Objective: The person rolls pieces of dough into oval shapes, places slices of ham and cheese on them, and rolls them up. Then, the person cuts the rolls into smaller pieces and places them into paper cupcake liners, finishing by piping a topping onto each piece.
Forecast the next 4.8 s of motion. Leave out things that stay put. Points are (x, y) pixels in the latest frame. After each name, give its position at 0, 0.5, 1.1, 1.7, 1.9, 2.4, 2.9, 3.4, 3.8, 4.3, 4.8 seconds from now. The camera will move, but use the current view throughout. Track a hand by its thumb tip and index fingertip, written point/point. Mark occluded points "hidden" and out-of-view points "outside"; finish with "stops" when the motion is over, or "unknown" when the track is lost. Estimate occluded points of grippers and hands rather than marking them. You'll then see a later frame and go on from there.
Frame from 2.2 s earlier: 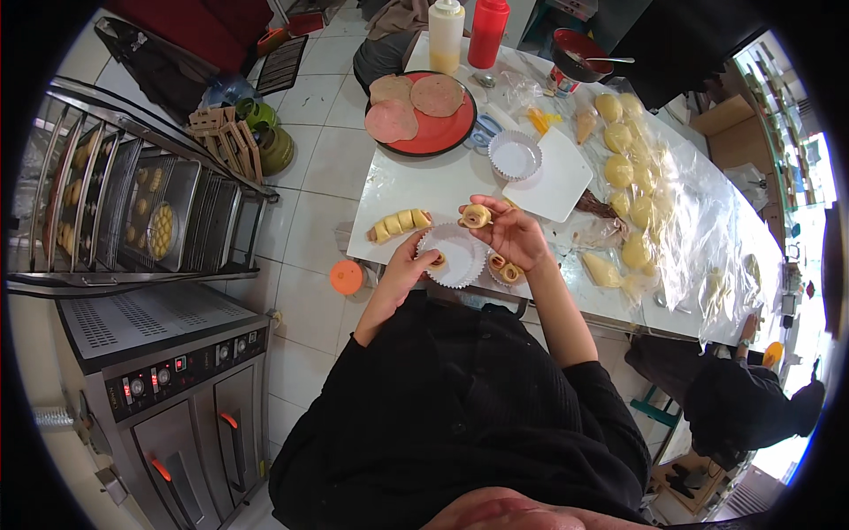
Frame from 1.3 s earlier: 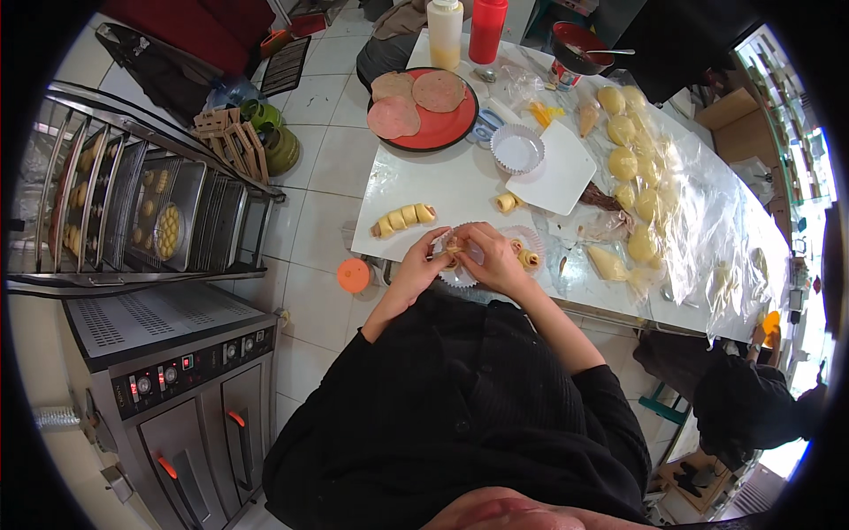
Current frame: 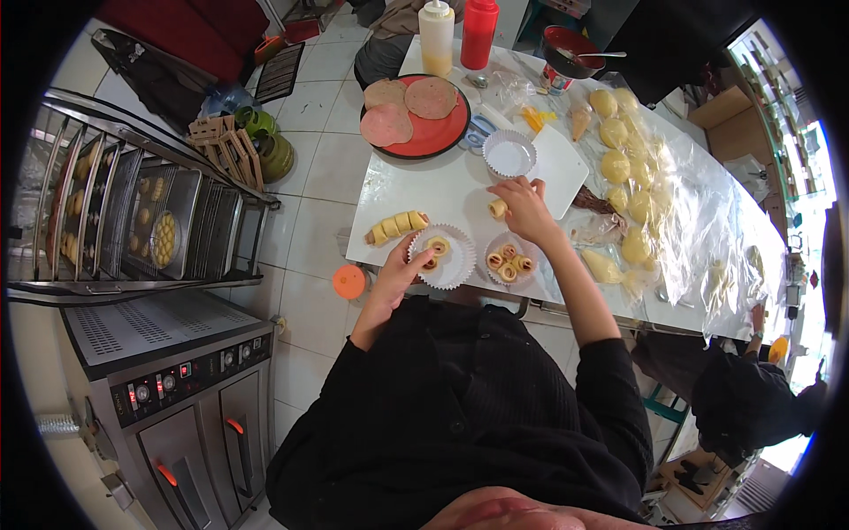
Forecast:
white paper cupcake liner: (443, 257) (430, 257) (438, 252) (441, 252) (432, 252) (437, 255) (436, 255) (445, 251) (451, 241) (489, 204) (491, 200)
stack of white paper liners: (509, 155) (509, 155) (509, 155) (509, 155) (509, 155) (509, 155) (509, 155) (509, 155) (509, 155) (509, 155) (473, 199)
ham and dough roll slice: (430, 262) (419, 262) (432, 260) (428, 261) (427, 261) (424, 261) (422, 260) (432, 257) (433, 247) (477, 203) hidden
ham and dough roll slice: (438, 246) (424, 247) (436, 244) (439, 241) (430, 243) (433, 245) (432, 245) (445, 242) (446, 232) (488, 196) hidden
ham and dough roll slice: (497, 208) (491, 216) (455, 261) (449, 261) (439, 259) (444, 266) (443, 265) (453, 262) (456, 253) (491, 213) hidden
ham and dough roll slice: hidden hidden (508, 205) (508, 205) (508, 205) (501, 212) (494, 220) (463, 246) (465, 234) (502, 201) hidden
left hand: (431, 250)/(429, 234) (422, 249)/(417, 235) (433, 243)/(427, 231) (435, 245)/(429, 232) (425, 244)/(423, 233) (439, 258)/(431, 235) (438, 258)/(425, 232) (454, 260)/(438, 228) (453, 247)/(440, 217) (430, 231)/(428, 198) (460, 228)/(439, 178)
right hand: (505, 214)/(490, 194) (487, 232)/(484, 213) (464, 268)/(455, 254) (458, 272)/(447, 245) (469, 268)/(451, 241) (511, 204)/(507, 199) (497, 231)/(492, 209) (474, 257)/(464, 243) (479, 233)/(479, 210) (501, 197)/(509, 176) (464, 233)/(459, 218)

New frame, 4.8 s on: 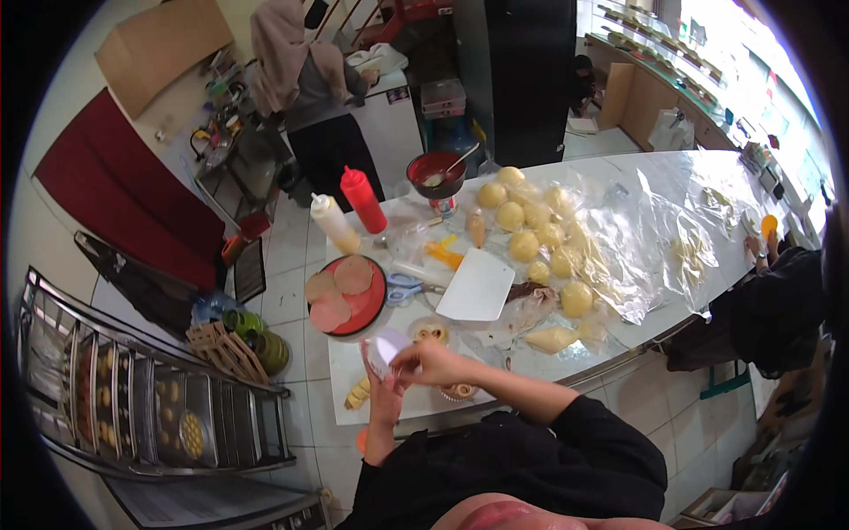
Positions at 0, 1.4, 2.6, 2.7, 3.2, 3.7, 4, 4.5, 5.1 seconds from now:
white paper cupcake liner: hidden (398, 368) (351, 402) (354, 402) (350, 425) (347, 430) (346, 426) stops
stack of white paper liners: (390, 352) (451, 267) stops
ham and dough roll slice: hidden hidden (349, 408) (351, 408) (350, 431) (345, 435) (344, 431) stops
ham and dough roll slice: (368, 383) (368, 383) (368, 383) (368, 383) (368, 383) (361, 386) (335, 418) stops
left hand: (394, 376)/(374, 342) (390, 374)/(380, 353) (335, 397)/(339, 382) (336, 397)/(342, 382) (333, 420)/(339, 411) (345, 434)/(333, 416) (347, 430)/(332, 409) (342, 428)/(330, 410) (341, 424)/(327, 411)
right hand: (405, 376)/(399, 367) (403, 392)/(397, 387) (351, 418)/(336, 401) (352, 420)/(340, 404) (375, 391)/(362, 371) (370, 395)/(359, 381) (347, 422)/(334, 414) (350, 403)/(335, 386) (363, 398)/(355, 381)

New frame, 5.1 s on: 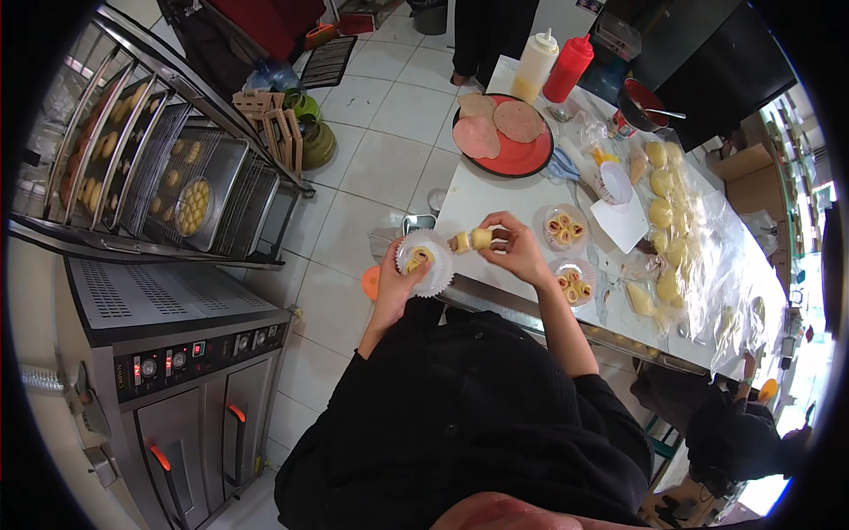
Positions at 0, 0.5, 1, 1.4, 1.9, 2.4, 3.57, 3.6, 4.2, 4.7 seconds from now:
white paper cupcake liner: (424, 262) (429, 260) (428, 261) (411, 262) (438, 262) (449, 257) (486, 245) (487, 245) (464, 242) (467, 246)
ham and dough roll slice: (413, 265) (419, 264) (409, 267) (401, 268) (422, 265) (436, 260) hidden hidden (455, 241) (458, 247)
ham and dough roll slice: (422, 256) (427, 254) (422, 254) (407, 255) (431, 253) (448, 251) hidden hidden (466, 233) (469, 239)
ham and dough roll slice: (480, 238) (452, 267) (436, 271) (420, 269) (438, 269) (448, 271) hidden hidden (462, 252) (470, 255)
ham and dough roll slice: (460, 242) (460, 242) (462, 245) (463, 246) (450, 254) (462, 258) (498, 249) (498, 249) (476, 243) (482, 244)
left hand: (430, 263)/(413, 239) (435, 260)/(418, 235) (426, 257)/(413, 239) (425, 266)/(399, 238) (445, 272)/(424, 232) (453, 271)/(449, 234) (492, 242)/(491, 210) (489, 239)/(488, 207) (466, 214)/(459, 219) (462, 217)/(456, 222)
right hand: (482, 248)/(484, 226) (459, 279)/(450, 258) (447, 284)/(440, 263) (465, 250)/(456, 236) (459, 265)/(459, 251) (467, 273)/(467, 260) (602, 340)/(613, 328) (609, 342)/(620, 330) (647, 344)/(655, 334) (652, 337)/(658, 328)

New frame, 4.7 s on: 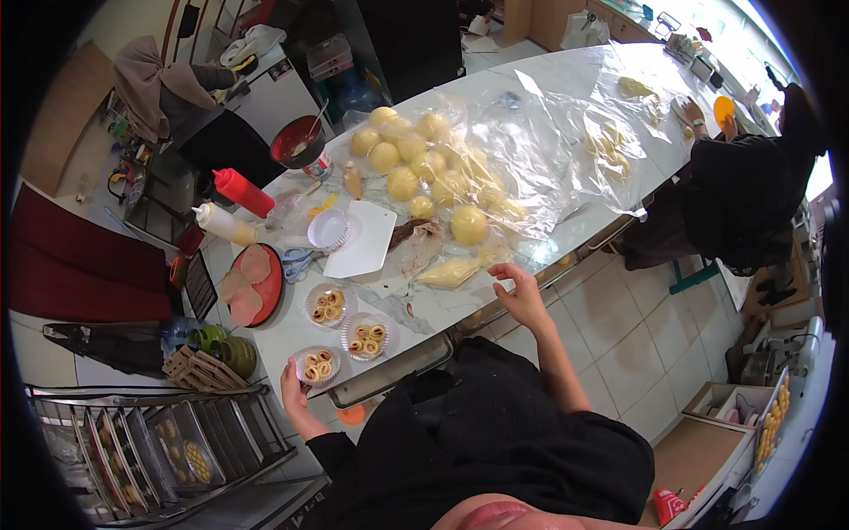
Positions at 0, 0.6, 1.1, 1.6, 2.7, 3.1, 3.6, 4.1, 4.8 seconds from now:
white paper cupcake liner: (317, 366) (299, 370) (286, 355) (284, 373) (267, 349) (283, 336) (306, 366) (294, 362) (279, 358)
ham and dough roll slice: (312, 372) (296, 362) (281, 353) (278, 370) (278, 343) (278, 332) (298, 366) (288, 367) (275, 369)
ham and dough roll slice: (313, 360) (299, 352) (285, 344) (285, 362) (283, 335) (282, 324) (303, 352) (290, 352) (273, 353)
ham and dough roll slice: (324, 370) (305, 369) (288, 367) (285, 385) (282, 359) (281, 348) (311, 381) (300, 374) (287, 364)
ham and dough roll slice: (324, 355) (308, 356) (293, 358) (294, 377) (292, 351) (291, 340) (315, 367) (301, 358) (284, 346)
left hand: (289, 357)/(298, 358) (274, 357)/(293, 347) (271, 363)/(276, 342) (265, 373)/(266, 349) (254, 345)/(259, 322) (265, 331)/(271, 304) (289, 374)/(290, 342) unknown
right hand: (497, 286)/(494, 271) (485, 289)/(481, 276) (446, 316)/(443, 304) (387, 332)/(381, 321) (399, 342)/(389, 320) (454, 316)/(447, 294) (510, 262)/(509, 258) (473, 261)/(478, 276) (501, 271)/(500, 268)

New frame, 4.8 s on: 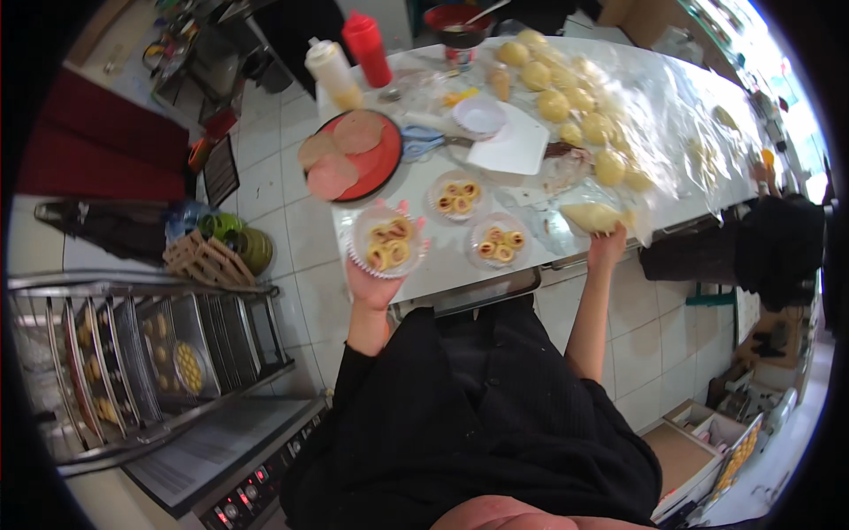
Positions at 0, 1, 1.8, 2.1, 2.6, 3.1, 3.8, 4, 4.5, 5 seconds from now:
white paper cupcake liner: (387, 244) (467, 295) (490, 276) (493, 273) (500, 265) (504, 263) (504, 268) (502, 268) (496, 267) (490, 265)
piping bag of pale yellow topping: (593, 217) (456, 274) (503, 241) (540, 229) (532, 249) (538, 241) (545, 259) (544, 261) (540, 262) (537, 240)
ham and dough roll slice: (377, 257) (451, 301) (475, 284) (478, 279) (489, 276) (494, 273) (492, 276) (490, 276) (485, 275) (481, 275)
ham and dough roll slice: (381, 236) (456, 284) (481, 264) (484, 261) (490, 255) (495, 255) (493, 258) (491, 257) (485, 256) (479, 255)
ham and dough roll slice: (397, 253) (470, 308) (495, 288) (499, 284) (509, 275) (513, 275) (512, 277) (510, 277) (505, 276) (500, 274)
ham and dough roll slice: (399, 231) (483, 291) (505, 269) (507, 262) (511, 251) (515, 251) (517, 255) (515, 255) (509, 254) (503, 253)
left hand: (356, 229)/(381, 201) (431, 264)/(477, 262) (454, 247)/(498, 243) (457, 244)/(500, 237) (462, 242)/(504, 233) stops
right hand: (618, 221)/(614, 218) (505, 230)/(497, 261) (538, 203)/(526, 230) (595, 194)/(571, 225) (565, 236)/(556, 252) (564, 221)/(559, 246) (594, 223)/(573, 255) (587, 225)/(571, 257) (580, 230)/(568, 256) (564, 209)/(549, 202)

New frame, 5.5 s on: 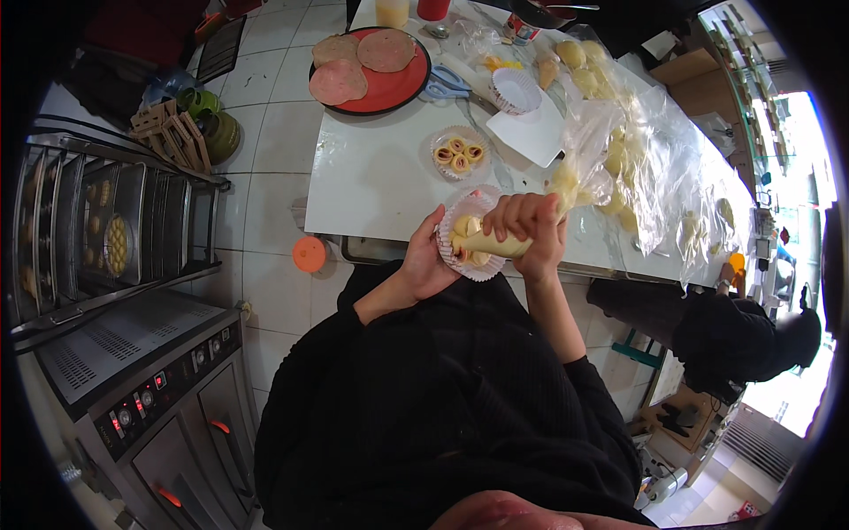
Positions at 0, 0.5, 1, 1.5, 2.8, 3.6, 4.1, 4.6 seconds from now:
white paper cupcake liner: (474, 240) (468, 241) (458, 238) (374, 225) (358, 225) (363, 226) (366, 226) hidden
piping bag of pale yellow topping: (520, 231) (508, 229) (523, 207) (490, 123) (503, 123) (502, 138) (510, 139) (518, 134)
ham and dough roll slice: (460, 248) (454, 252) (444, 245) (364, 240) (350, 240) (355, 241) (358, 241) hidden
ham and dough roll slice: (466, 227) (459, 229) (450, 223) (366, 217) (349, 220) (354, 220) (357, 220) hidden
ham and dough roll slice: (479, 257) (473, 255) (468, 252) (387, 234) (371, 233) (376, 234) (379, 235) hidden
ham and dough roll slice: (484, 229) (481, 231) (477, 232) (388, 213) (369, 212) (374, 213) (377, 214) hidden
left hand: (442, 205)/(485, 204) (437, 206)/(475, 197) (423, 203)/(467, 200) (340, 215)/(370, 193) (322, 220)/(350, 194) unknown
right hand: (562, 195)/(534, 232) (500, 212)/(490, 234) (568, 169)/(537, 203) (496, 98)/(486, 121) (500, 102)/(492, 120) (507, 115)/(500, 130) (512, 121)/(505, 129) (515, 114)/(509, 124)

